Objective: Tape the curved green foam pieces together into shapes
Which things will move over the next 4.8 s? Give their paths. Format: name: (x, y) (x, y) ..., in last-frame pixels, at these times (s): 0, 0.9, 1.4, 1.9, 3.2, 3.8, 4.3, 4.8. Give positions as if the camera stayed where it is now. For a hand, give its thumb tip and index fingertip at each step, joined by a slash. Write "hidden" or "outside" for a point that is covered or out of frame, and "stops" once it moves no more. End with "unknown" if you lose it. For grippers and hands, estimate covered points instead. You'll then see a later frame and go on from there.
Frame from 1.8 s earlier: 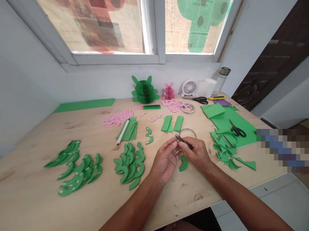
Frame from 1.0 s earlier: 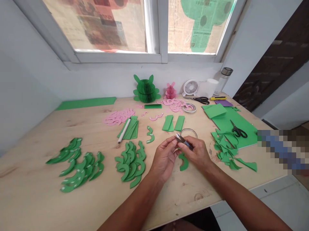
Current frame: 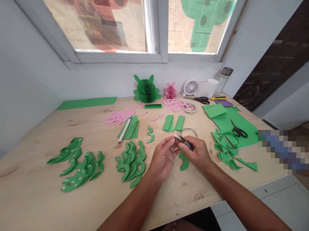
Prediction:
small blue-handled thread snips: (186, 142) (195, 139) (194, 140) (195, 139) (191, 142) (191, 140) (188, 140) (187, 139)
small white piece of tape: (176, 136) (182, 142) (182, 144) (182, 143) (180, 145) (177, 142) (173, 138) (173, 137)
left hand: (176, 140)/(175, 138) (181, 144)/(182, 144) (182, 145)/(182, 145) (180, 143)/(179, 142) (181, 148)/(179, 150) (179, 144)/(177, 145) (175, 140)/(173, 140) (174, 139)/(172, 139)

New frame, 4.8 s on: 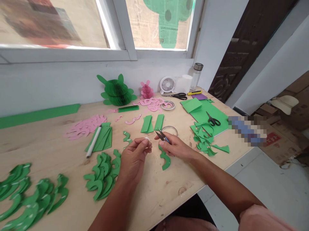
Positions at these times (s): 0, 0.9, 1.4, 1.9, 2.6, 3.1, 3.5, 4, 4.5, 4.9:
small blue-handled thread snips: (164, 138) (158, 143) stops
left hand: (149, 141)/(148, 141) (151, 143)/(151, 143) (153, 144)/(153, 143) stops
right hand: (159, 143)/(155, 140) (156, 149)/(155, 152) (156, 150)/(157, 153) (156, 149)/(157, 154) (156, 149)/(156, 154) (156, 149)/(156, 154) (156, 148)/(157, 154) (156, 148)/(157, 154) (156, 147)/(158, 153) (155, 150)/(159, 152)

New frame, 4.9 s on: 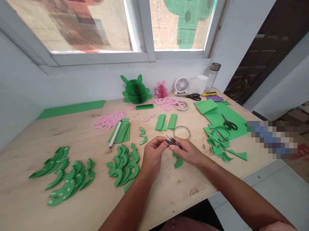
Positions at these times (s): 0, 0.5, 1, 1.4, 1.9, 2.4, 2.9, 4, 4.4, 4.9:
small blue-handled thread snips: (175, 142) (181, 132) (187, 130) (187, 132) (187, 133) (186, 132) (182, 131) stops
small white piece of tape: (168, 138) (167, 139) (168, 141) (169, 142) (169, 142) (169, 142) (174, 138) (174, 139) (175, 139) (176, 141)
left hand: (169, 142)/(168, 140) (167, 139)/(166, 140) (171, 144)/(169, 140) (171, 146)/(170, 140) (171, 146)/(170, 140) (171, 145)/(171, 140) (174, 145)/(174, 140) (172, 145)/(174, 140) (174, 145)/(175, 140) (174, 146)/(177, 142)
right hand: (169, 148)/(173, 150) (177, 137)/(178, 137) (184, 134)/(186, 130) (186, 136)/(188, 134) (185, 136)/(188, 135) (185, 134)/(186, 133) (175, 140)/(175, 141) (176, 139)/(177, 141) (176, 140)/(178, 142) (177, 142)/(179, 143)

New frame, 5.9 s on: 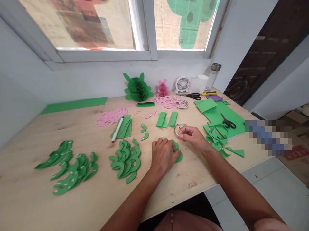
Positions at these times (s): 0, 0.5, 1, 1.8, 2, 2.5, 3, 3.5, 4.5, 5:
small white piece of tape: (178, 135) (177, 135) (177, 135) (175, 135) (175, 135) (174, 135) (174, 136) (174, 137) (172, 139) (172, 139)
curved green foam piece: (177, 151) (177, 151) (177, 150) (175, 148) (174, 147) (172, 148) (171, 149) (171, 146) (170, 143) (170, 143)
left hand: (177, 150)/(175, 150) (174, 151)/(175, 150) (173, 149)/(176, 150) (173, 148)/(175, 145) (176, 145)/(174, 140) (176, 141)/(173, 143) (176, 146)/(175, 144) (175, 145)/(175, 145) (173, 142)/(172, 143) (173, 142)/(172, 143)
right hand: (178, 136)/(180, 137) (178, 136)/(180, 137) (178, 137)/(180, 138) (176, 138)/(177, 139) (176, 138)/(177, 138) (175, 138)/(177, 138) (175, 138)/(177, 139) (175, 138)/(176, 140) (174, 142)/(176, 143) (174, 141)/(176, 143)

